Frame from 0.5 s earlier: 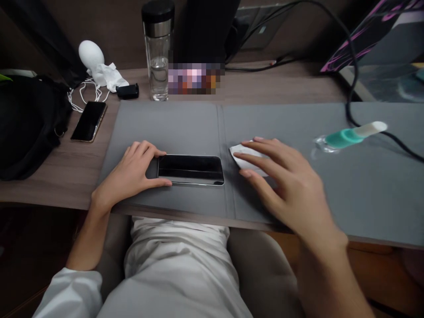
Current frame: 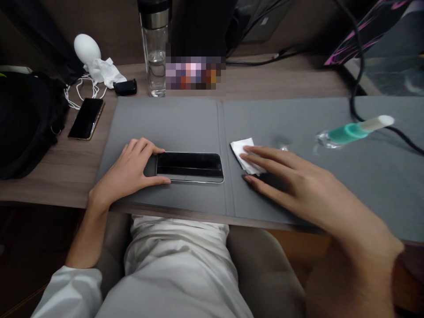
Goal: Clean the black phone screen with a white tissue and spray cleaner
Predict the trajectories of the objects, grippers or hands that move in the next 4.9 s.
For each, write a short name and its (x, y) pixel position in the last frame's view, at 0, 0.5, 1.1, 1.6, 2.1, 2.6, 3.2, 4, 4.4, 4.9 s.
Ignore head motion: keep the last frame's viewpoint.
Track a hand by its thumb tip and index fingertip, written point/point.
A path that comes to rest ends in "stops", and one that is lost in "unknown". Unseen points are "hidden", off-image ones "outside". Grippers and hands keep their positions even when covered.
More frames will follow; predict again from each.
folded white tissue: (246, 156) (243, 153) (216, 172) (216, 169) (214, 163) (213, 159) (214, 162) (213, 172) (206, 170) (202, 160)
right hand: (250, 179)/(239, 155) (251, 168)/(235, 150) (221, 191)/(204, 176) (217, 185)/(201, 170) (218, 179)/(201, 159) (217, 176)/(200, 157) (215, 179)/(206, 165) (211, 191)/(206, 174) (206, 193)/(197, 174) (198, 183)/(192, 161)

